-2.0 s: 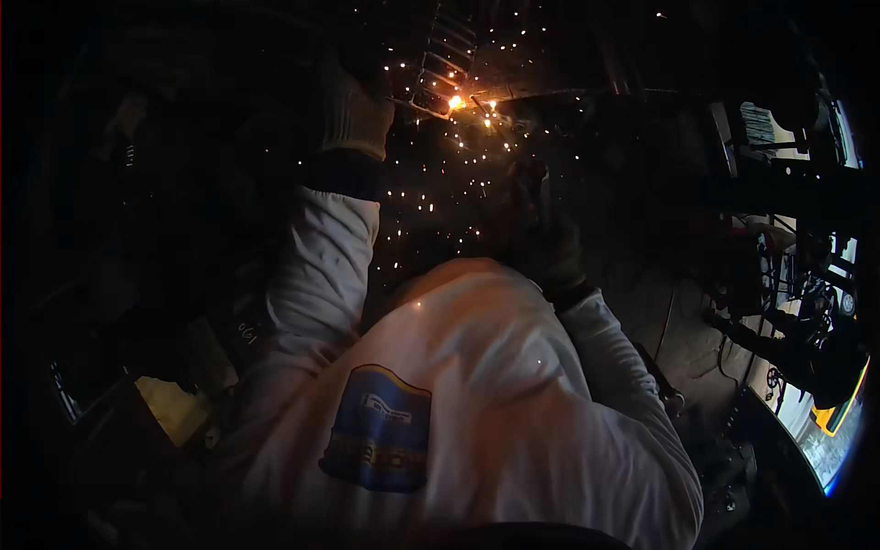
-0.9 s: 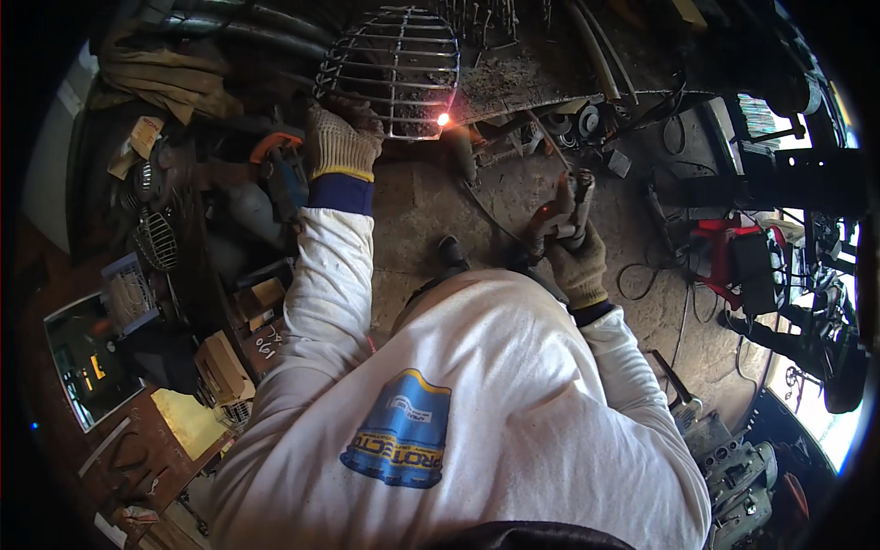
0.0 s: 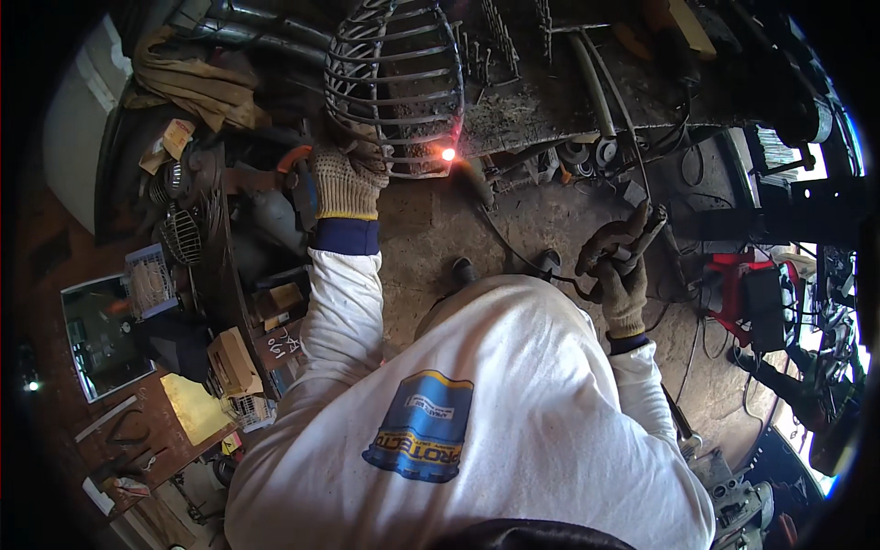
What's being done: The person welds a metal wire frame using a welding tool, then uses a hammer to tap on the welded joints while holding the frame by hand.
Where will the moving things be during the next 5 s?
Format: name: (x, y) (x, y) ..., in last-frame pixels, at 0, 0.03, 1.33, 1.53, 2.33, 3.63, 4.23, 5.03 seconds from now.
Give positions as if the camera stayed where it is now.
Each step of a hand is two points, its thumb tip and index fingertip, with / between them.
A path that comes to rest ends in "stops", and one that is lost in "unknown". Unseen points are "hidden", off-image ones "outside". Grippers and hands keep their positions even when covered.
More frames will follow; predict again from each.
dome-shaped metal wire frame: (395, 88) (394, 87) (406, 96) (404, 100) (375, 124) (402, 98) (408, 123) (413, 112)
welding electrode holder with cable: (626, 242) (628, 241) (846, 239) hidden hidden (801, 130) stops
metal chipping hammer: (602, 66) (602, 66) (602, 66) (602, 66) (602, 66) (602, 66) (595, 60) (566, 146)
left hand: (322, 110)/(332, 106) (324, 109)/(332, 106) (330, 126)/(344, 124) (331, 126)/(348, 122) (322, 148)/(338, 139) (319, 136)/(350, 120) (335, 148)/(361, 131) (363, 134)/(380, 124)
right hand: (607, 263)/(611, 243) (609, 263)/(613, 243) (819, 246)/(820, 234) (830, 197)/(825, 187) unknown

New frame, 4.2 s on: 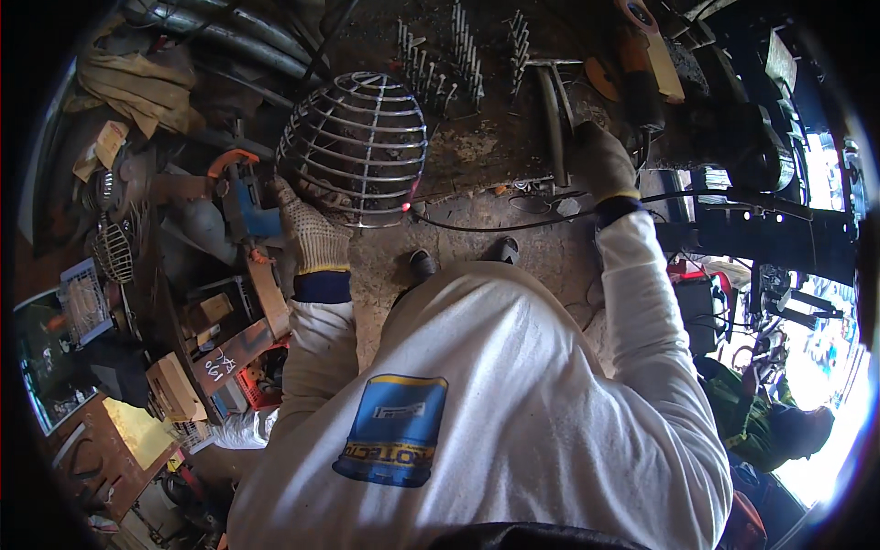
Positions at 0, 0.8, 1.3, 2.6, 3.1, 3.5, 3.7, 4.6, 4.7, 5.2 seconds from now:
dome-shaped metal wire frame: (356, 148) (366, 144) (359, 148) (341, 152) (343, 150) (341, 149) (342, 147) (343, 158) stops
metal chipping hammer: (562, 96) (525, 199) (519, 210) (448, 207) (444, 199) (448, 196) (435, 189) (496, 214) stops
left hand: (277, 175)/(305, 153) (310, 166)/(328, 155) (295, 169)/(312, 167) (289, 174)/(300, 160) (301, 182)/(301, 163) (288, 170)/(301, 156) (290, 167)/(303, 157) (280, 194)/(303, 175) stops
right hand: (574, 136)/(583, 137) (529, 238)/(524, 222) (510, 246)/(513, 228) (430, 253)/(444, 234) (425, 253)/(438, 234) (427, 248)/(442, 229) (426, 246)/(441, 226) (474, 261)/(473, 243) stops

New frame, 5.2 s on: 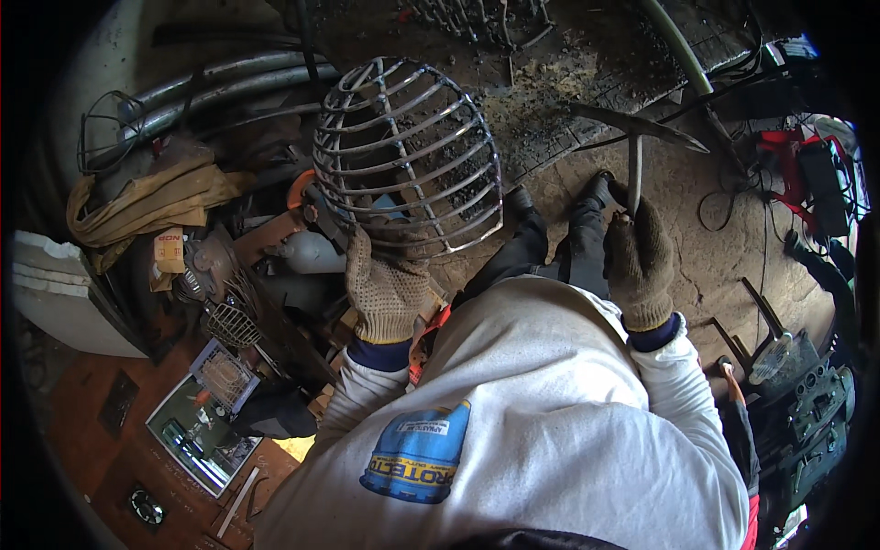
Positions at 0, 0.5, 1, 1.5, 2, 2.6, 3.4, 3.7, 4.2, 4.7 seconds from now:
dome-shaped metal wire frame: (407, 158) (405, 151) (405, 149) (399, 150) (388, 154) (389, 161) (385, 156) (376, 173) stops
metal chipping hammer: (635, 157) (600, 151) (585, 149) (547, 148) (593, 111) (573, 134) (555, 127) (600, 143) (521, 152) (584, 106)
left hand: (355, 235)/(367, 202) (345, 220)/(356, 187) (337, 212)/(350, 182) (342, 213)/(358, 178) (323, 214)/(339, 185) (329, 221)/(337, 187) (322, 214)/(334, 185) (299, 218)/(310, 189) (304, 217)/(313, 189) (304, 208)/(314, 186)
right hand: (623, 215)/(616, 189) (601, 223)/(594, 186) (580, 221)/(577, 184) (568, 208)/(566, 181) (583, 202)/(583, 166) (562, 212)/(566, 176) (566, 202)/(568, 168) (593, 214)/(591, 186) (547, 222)/(545, 183) (575, 199)/(571, 168)

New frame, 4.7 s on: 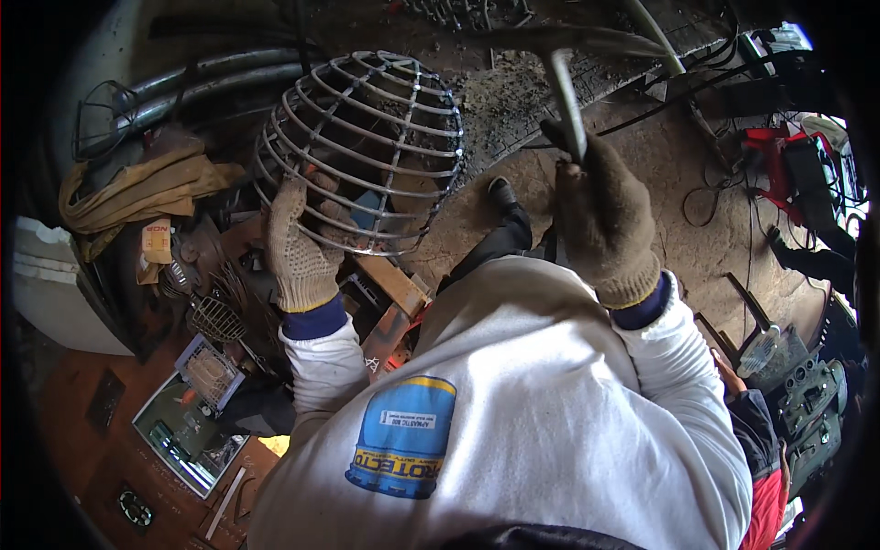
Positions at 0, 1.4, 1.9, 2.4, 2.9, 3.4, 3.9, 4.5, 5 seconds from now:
metal chipping hammer: (562, 85) (557, 96) (524, 115) (554, 81) (511, 92) (563, 85) (548, 110) (510, 104) (546, 84)
left hand: (293, 184)/(304, 163) (297, 178)/(308, 159) (296, 171)/(308, 156) (293, 171)/(304, 158) (294, 170)/(307, 155) (276, 164)/(297, 146) (254, 166)/(275, 151) (258, 162)/(276, 153) (262, 160)/(275, 152)
right hand: (555, 171)/(551, 144) (549, 179)/(550, 149) (544, 185)/(547, 157) (551, 164)/(554, 134) (530, 162)/(537, 144) (562, 160)/(560, 137) (557, 187)/(552, 163) (534, 164)/(520, 145) (559, 161)/(542, 140)

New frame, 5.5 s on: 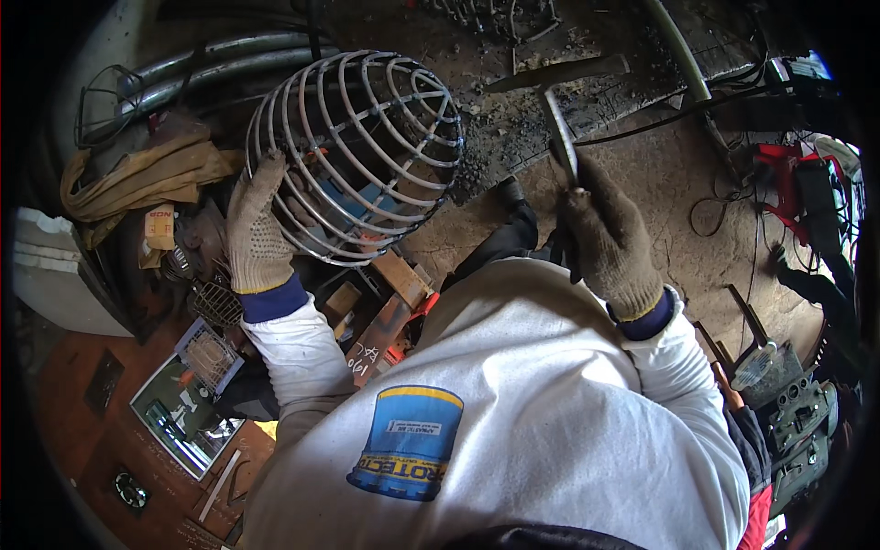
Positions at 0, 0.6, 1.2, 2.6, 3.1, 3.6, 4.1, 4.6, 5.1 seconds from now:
dome-shaped metal wire frame: (355, 155) (354, 154) (358, 153) (332, 146) (360, 154) (360, 156) (380, 149) (398, 143) (394, 138)
metal chipping hammer: (555, 113) (558, 103) (564, 106) (603, 142) (560, 137) (523, 144) (576, 147) (589, 159) (571, 161)
left hand: (270, 157)/(282, 146) (269, 160)/(283, 148) (269, 155)/(280, 138) (218, 189)/(240, 145) (270, 159)/(284, 145) (273, 157)/(285, 146) (281, 154)/(299, 144) (305, 155)/(320, 143) (298, 154)/(315, 134)
right hand: (574, 193)/(565, 159) (567, 188)/(550, 162) (567, 195)/(553, 164) (598, 209)/(589, 179) (564, 212)/(562, 170) (535, 207)/(539, 167) (573, 215)/(571, 183) (581, 226)/(583, 191) (575, 232)/(573, 198)

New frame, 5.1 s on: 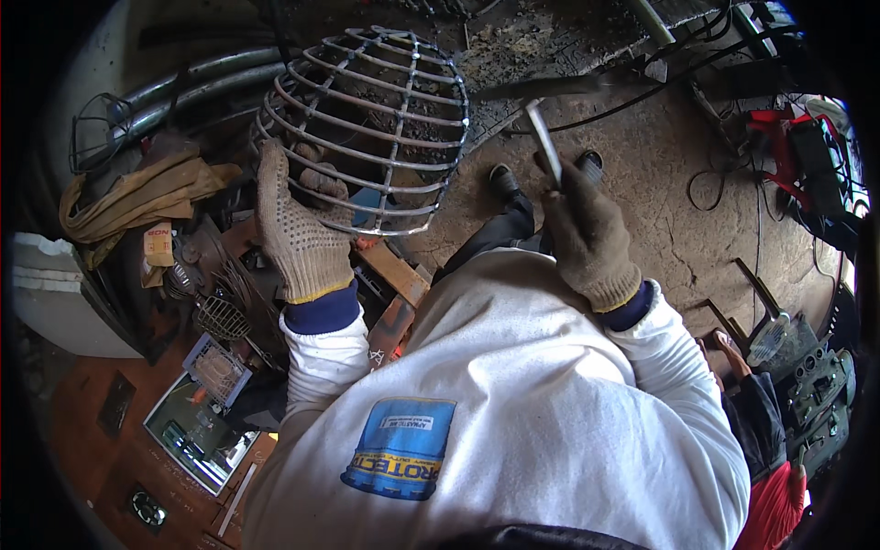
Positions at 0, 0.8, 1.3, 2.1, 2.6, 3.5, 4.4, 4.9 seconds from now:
dome-shaped metal wire frame: (362, 129) (373, 122) (353, 132) (342, 135) (328, 134) (284, 131) (314, 140) (329, 136)
metal chipping hammer: (540, 128) (600, 118) (615, 121) (606, 122) stops
left hand: (270, 154)/(287, 135) (272, 151)/(287, 141) (237, 198)/(255, 159) (222, 211)/(250, 160) (201, 236)/(226, 172) (202, 259)/(192, 219) (192, 212)/(209, 169) (211, 182)/(233, 166)
right hand: (554, 201)/(549, 166) (586, 192)/(582, 155) (602, 190)/(599, 156) (594, 183)/(591, 153) (593, 181)/(587, 152) stops

